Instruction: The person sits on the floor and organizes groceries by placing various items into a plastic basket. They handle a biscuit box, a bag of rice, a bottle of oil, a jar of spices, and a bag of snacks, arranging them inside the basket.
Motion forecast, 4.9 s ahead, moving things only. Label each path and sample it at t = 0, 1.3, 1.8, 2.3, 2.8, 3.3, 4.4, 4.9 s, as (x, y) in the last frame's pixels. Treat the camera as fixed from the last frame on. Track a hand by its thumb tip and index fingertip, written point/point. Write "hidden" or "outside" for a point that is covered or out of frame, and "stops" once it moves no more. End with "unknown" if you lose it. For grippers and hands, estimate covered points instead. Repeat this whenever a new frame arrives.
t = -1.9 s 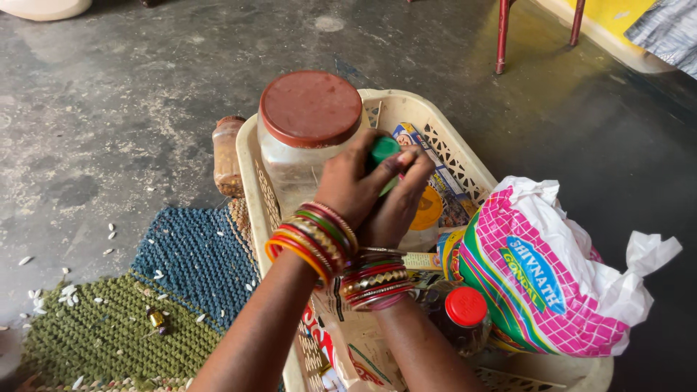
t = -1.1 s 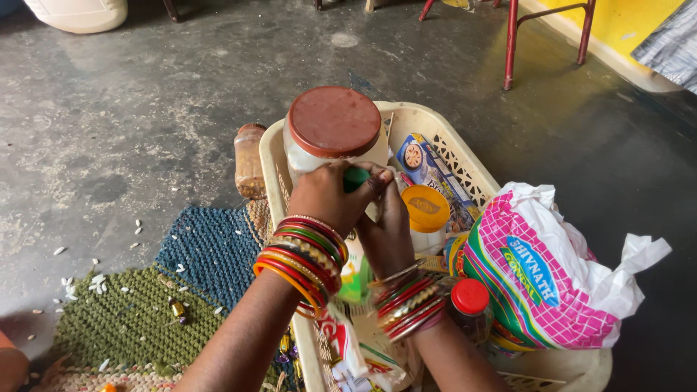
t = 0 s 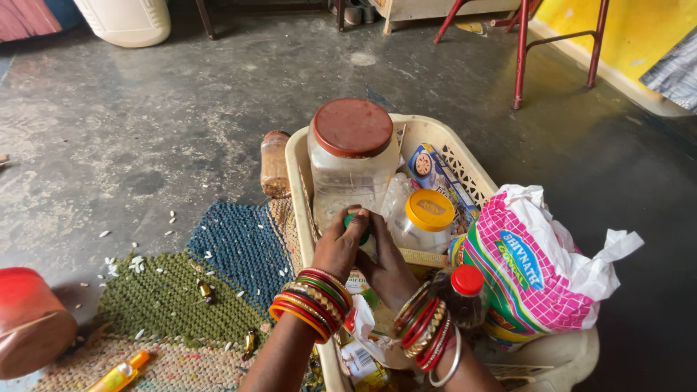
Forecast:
hair oil bottle with green cap: (357, 265) (407, 206) (382, 189) (350, 204) (332, 216) (328, 213) (332, 216) (332, 216)
container with purple lid: hidden (368, 242) (376, 252) (382, 261) hidden hidden (376, 257) (376, 257)
spice jar with bright red lid: (29, 321) (29, 321) (29, 321) (29, 321) (29, 321) (29, 321) (29, 321) (24, 288)
left hand: (362, 214)/(358, 209) (371, 251)/(358, 222) (353, 248)/(342, 232) (362, 256)/(350, 253) (355, 230)/(310, 206) (366, 233)/(316, 201) (136, 288)/(111, 249) (47, 294)/outside
right hand: (348, 256)/(357, 215) (403, 188)/(440, 159) (385, 187)/(398, 148) (360, 205)/(355, 167) (349, 218)/(340, 192) (352, 228)/(335, 197) (118, 276)/(129, 247) (23, 294)/(56, 243)

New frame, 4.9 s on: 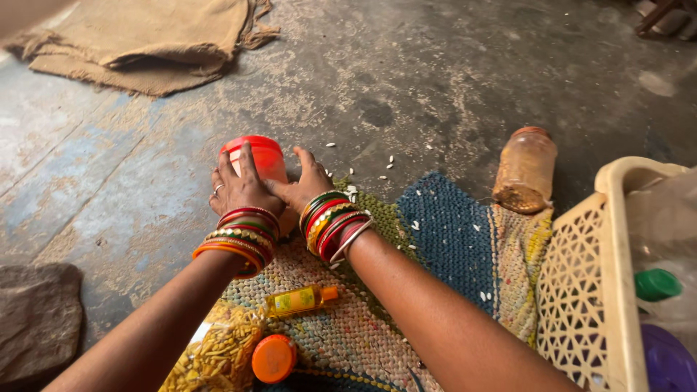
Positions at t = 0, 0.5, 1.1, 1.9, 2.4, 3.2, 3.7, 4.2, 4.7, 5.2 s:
spice jar with bright red lid: (259, 174) (258, 177) (318, 168) (677, 206) outside outside outside outside outside outside
left hand: (280, 195)/(241, 143) (284, 200)/(215, 155) (339, 208)/(271, 141) (613, 286)/(606, 108) outside outside outside outside outside outside
right hand: (266, 185)/(300, 148) (253, 188)/(284, 166) (310, 193)/(346, 155) (691, 307)/outside outside outside outside outside outside outside

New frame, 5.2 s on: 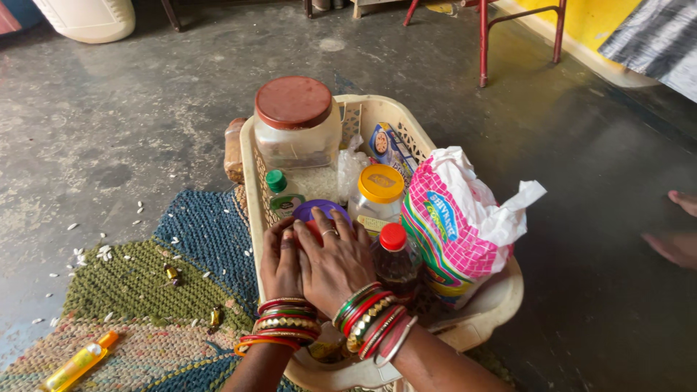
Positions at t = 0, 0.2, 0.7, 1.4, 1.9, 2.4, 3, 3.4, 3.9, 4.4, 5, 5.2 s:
spice jar with bright red lid: (316, 240) (314, 242) (315, 244) (316, 243) (315, 242) (313, 242) (332, 268) stops
small yellow bottle with orange cap: (80, 363) (80, 363) (80, 363) (80, 363) (80, 363) (80, 363) (80, 363) (80, 363) (101, 342) (127, 335) (154, 253) (171, 241)
left hand: (288, 234)/(293, 222) (287, 234)/(290, 221) (287, 236)/(290, 222) (284, 239)/(288, 225) (286, 237)/(290, 222) (285, 238)/(289, 223) (184, 251)/(189, 242) (132, 332)/(122, 323) (109, 348)/(86, 327) (138, 343)/(123, 340) (142, 226)/(161, 230) (170, 219)/(187, 226)
right hand: (303, 256)/(301, 221) (302, 256)/(301, 223) (302, 259)/(300, 227) (302, 259)/(301, 229) (302, 257)/(300, 224) (301, 256)/(299, 223) (251, 305)/(239, 275) (214, 361)/(202, 337) (202, 376)/(200, 333) (206, 370)/(205, 334) (171, 307)/(185, 246) (176, 270)/(193, 224)

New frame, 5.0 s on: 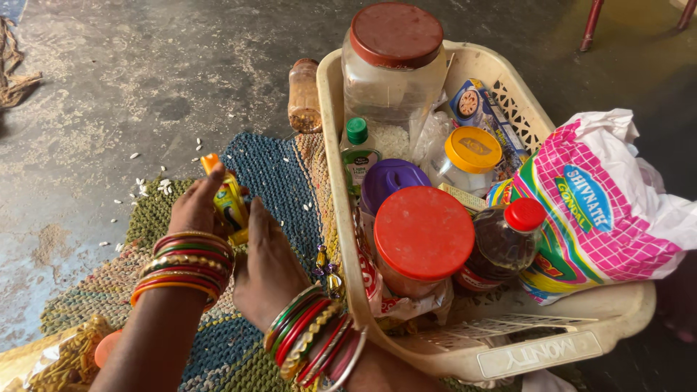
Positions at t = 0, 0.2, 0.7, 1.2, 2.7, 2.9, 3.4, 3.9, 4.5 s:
small yellow bottle with orange cap: (227, 199) (253, 188) (321, 179) (405, 196) hidden hidden (492, 305) stops
left hand: (216, 166)/(232, 175) (250, 161)/(263, 173) (348, 177)/(313, 164) (460, 208)/(423, 181) (545, 222)/(490, 203) (548, 221)/(487, 197) (478, 225)/(430, 196) (335, 220)/(302, 206) (236, 252)/(215, 251)
right hand: (245, 264)/(263, 196) (259, 223)/(278, 171) (347, 193)/(315, 186) (453, 203)/(402, 197) (478, 258)/(495, 202) (471, 266)/(495, 199) (423, 279)/(454, 187) (292, 283)/(312, 199) (221, 286)/(215, 259)

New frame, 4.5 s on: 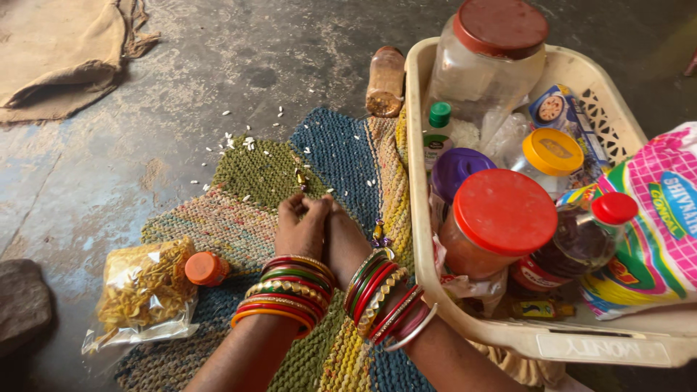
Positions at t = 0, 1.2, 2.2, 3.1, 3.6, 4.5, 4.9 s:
gold-wrapped candy: (334, 231) (334, 231) (332, 230) (334, 212) (385, 140) (499, 217) hidden
bunch of purple and gold candies: (380, 236) (382, 237) hidden (347, 251) (430, 193) (558, 225) (575, 230)
left hand: (324, 198)/(301, 197) (356, 284)/(343, 260) (347, 267)/(332, 232) (340, 214)/(331, 219) (390, 151)/(381, 155) (515, 228)/(505, 209) (528, 229)/(510, 223)
right hand: (309, 224)/(305, 202) (375, 264)/(373, 235) (375, 272)/(365, 257) (346, 275)/(343, 257) (424, 202)/(421, 187) (537, 239)/(529, 227) (537, 240)/(527, 228)

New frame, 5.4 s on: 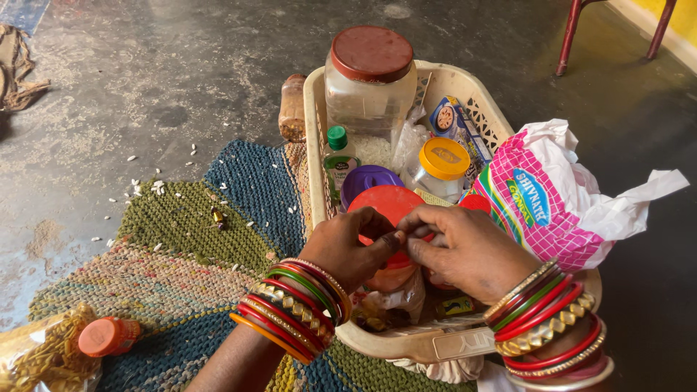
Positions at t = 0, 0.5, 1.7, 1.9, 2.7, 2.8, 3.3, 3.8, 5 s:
small jar with orange lid: (108, 336) (108, 336) (108, 336) (108, 336) (139, 284) (143, 277) (164, 241) (247, 126) hidden
left hand: (398, 240)/(386, 232) (359, 215)/(346, 199) (172, 260)/(135, 246) (170, 281)/(128, 265) (159, 304)/(129, 307) (169, 314)/(152, 315) (187, 251)/(162, 248) (268, 135)/(247, 117) (347, 162)/(342, 149)
right hand: (405, 245)/(398, 237) (361, 236)/(352, 195) (171, 297)/(166, 243) (163, 310)/(152, 258) (163, 343)/(162, 289) (164, 339)/(159, 293) (163, 270)/(158, 228) (245, 145)/(245, 92) (348, 167)/(343, 147)

